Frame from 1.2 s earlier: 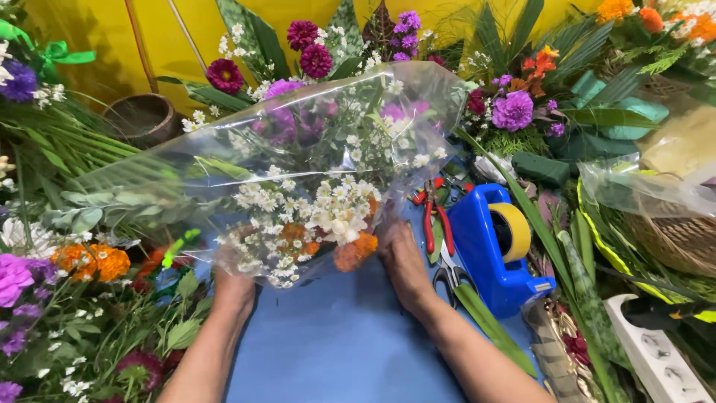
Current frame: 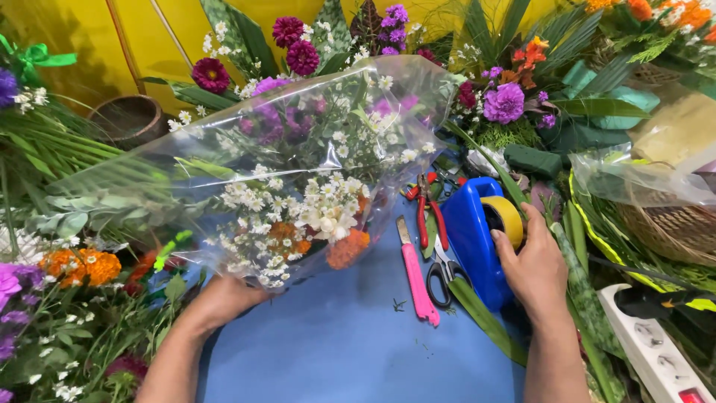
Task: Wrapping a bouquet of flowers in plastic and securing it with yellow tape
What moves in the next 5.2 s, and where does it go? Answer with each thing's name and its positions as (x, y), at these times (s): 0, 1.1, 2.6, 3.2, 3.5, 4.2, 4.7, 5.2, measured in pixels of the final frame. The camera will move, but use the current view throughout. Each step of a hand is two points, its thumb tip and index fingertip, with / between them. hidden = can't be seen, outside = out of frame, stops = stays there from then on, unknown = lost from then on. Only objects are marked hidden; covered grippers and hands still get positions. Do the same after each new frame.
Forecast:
yellow tape roll: (502, 223) (502, 226) (498, 213) (497, 211) (499, 218) (499, 211) (502, 211) (520, 216)
left hand: (283, 294)/(236, 292) (287, 284)/(271, 285) (368, 300)/(353, 263) (350, 281)/(330, 244) (350, 284)/(333, 244) (350, 286)/(334, 249) (349, 287)/(337, 248) (350, 289)/(340, 249)
right hand: (499, 232)/(527, 204) (364, 259)/(360, 240) (491, 212)/(507, 197) (488, 209)/(505, 198) (492, 225)/(509, 203) (489, 210)/(507, 199) (499, 211)/(515, 199) (536, 203)/(550, 195)

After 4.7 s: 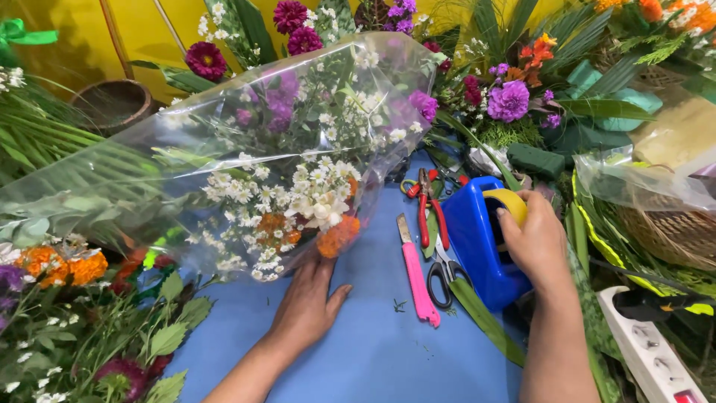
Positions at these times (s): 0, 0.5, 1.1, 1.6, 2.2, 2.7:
yellow tape roll: (506, 212) (526, 217) (419, 261) (385, 282) (394, 277) (407, 274)
left hand: (349, 287)/(337, 247) (350, 288)/(340, 248) (361, 296)/(366, 259) (357, 291)/(369, 284) (371, 307)/(378, 286) (395, 306)/(396, 294)
right hand: (502, 211)/(518, 199) (542, 205)/(557, 197) (439, 256)/(435, 232) (401, 293)/(391, 261) (422, 257)/(404, 248) (425, 242)/(399, 238)

